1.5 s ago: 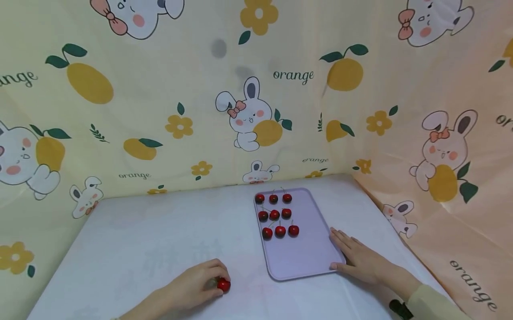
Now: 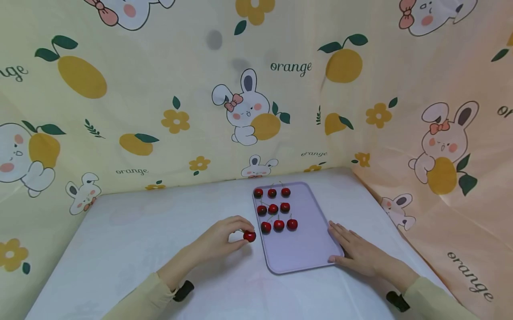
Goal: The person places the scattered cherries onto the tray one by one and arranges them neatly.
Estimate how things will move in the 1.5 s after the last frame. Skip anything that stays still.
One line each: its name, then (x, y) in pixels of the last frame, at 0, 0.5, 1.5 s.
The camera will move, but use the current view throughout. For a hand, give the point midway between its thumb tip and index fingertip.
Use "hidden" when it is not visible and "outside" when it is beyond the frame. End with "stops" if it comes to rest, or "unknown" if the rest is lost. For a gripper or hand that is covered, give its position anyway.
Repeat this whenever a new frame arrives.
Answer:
red cherry: (249, 236) (270, 236) (284, 253)
left hand: (255, 238) (276, 237) (290, 253)

